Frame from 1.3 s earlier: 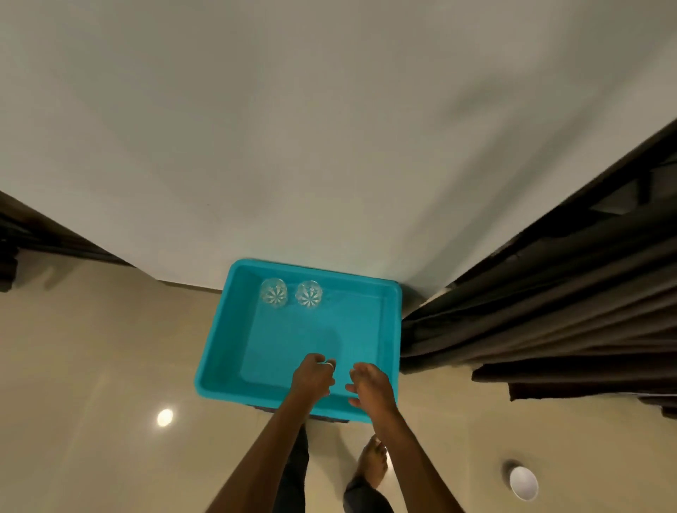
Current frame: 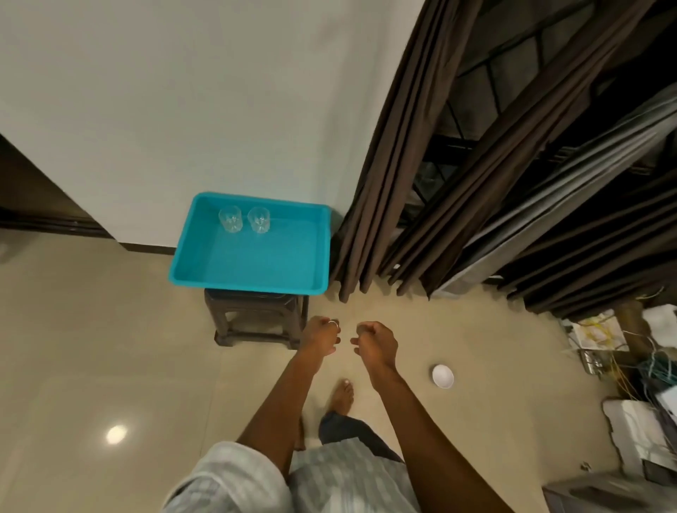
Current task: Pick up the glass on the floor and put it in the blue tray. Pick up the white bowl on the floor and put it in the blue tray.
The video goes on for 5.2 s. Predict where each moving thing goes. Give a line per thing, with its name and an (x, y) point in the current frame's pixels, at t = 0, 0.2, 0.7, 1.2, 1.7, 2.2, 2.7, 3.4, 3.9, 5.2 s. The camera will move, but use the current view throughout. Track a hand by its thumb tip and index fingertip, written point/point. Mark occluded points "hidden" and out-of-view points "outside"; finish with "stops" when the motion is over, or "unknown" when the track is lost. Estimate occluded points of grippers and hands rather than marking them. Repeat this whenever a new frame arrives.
small white bowl: (442, 377) (442, 377) (442, 377) (442, 377) (442, 377) (442, 377) (442, 377) (443, 375) (448, 366) (493, 316)
left hand: (336, 325)/(336, 325) (358, 331)/(360, 331) (454, 370)/(450, 362) (485, 384)/(483, 379) (480, 349)/(488, 347) (520, 370)/(531, 364) (523, 389)/(532, 382) (443, 378)/(434, 376) (449, 372)/(443, 369) (518, 325)/(494, 323)
right hand: (363, 330)/(356, 327) (388, 350)/(379, 346) (495, 394)/(485, 387) (522, 400)/(519, 397) (533, 377)/(524, 375) (560, 374)/(551, 373) (555, 376)/(551, 378) (466, 373)/(460, 368) (463, 365)/(460, 357) (525, 320)/(511, 310)

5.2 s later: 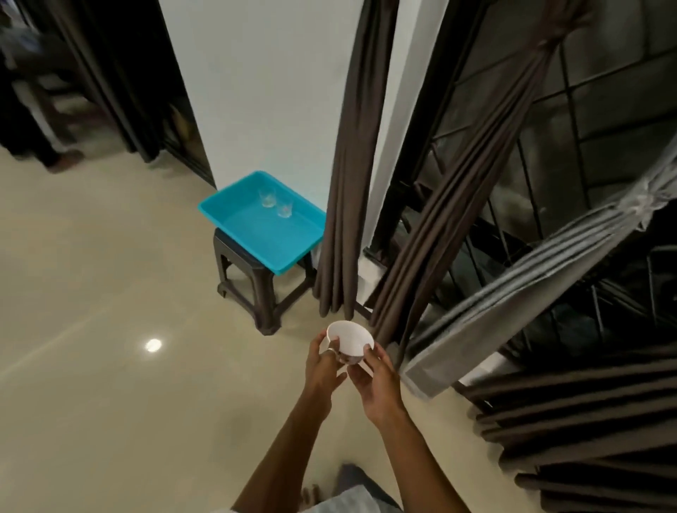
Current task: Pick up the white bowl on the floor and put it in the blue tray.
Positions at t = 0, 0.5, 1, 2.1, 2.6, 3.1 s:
small white bowl: (350, 341) (311, 254) (290, 229) (285, 211) (297, 218) (305, 227)
left hand: (338, 337)/(330, 331) (304, 249)/(294, 248) (282, 232)/(276, 227) (275, 212)/(274, 205) (285, 217)/(287, 213) (295, 226)/(297, 222)
right hand: (362, 351)/(365, 342) (322, 258)/(326, 256) (297, 236)/(304, 232) (287, 215)/(299, 216) (297, 220)/(305, 224) (305, 228)/(313, 234)

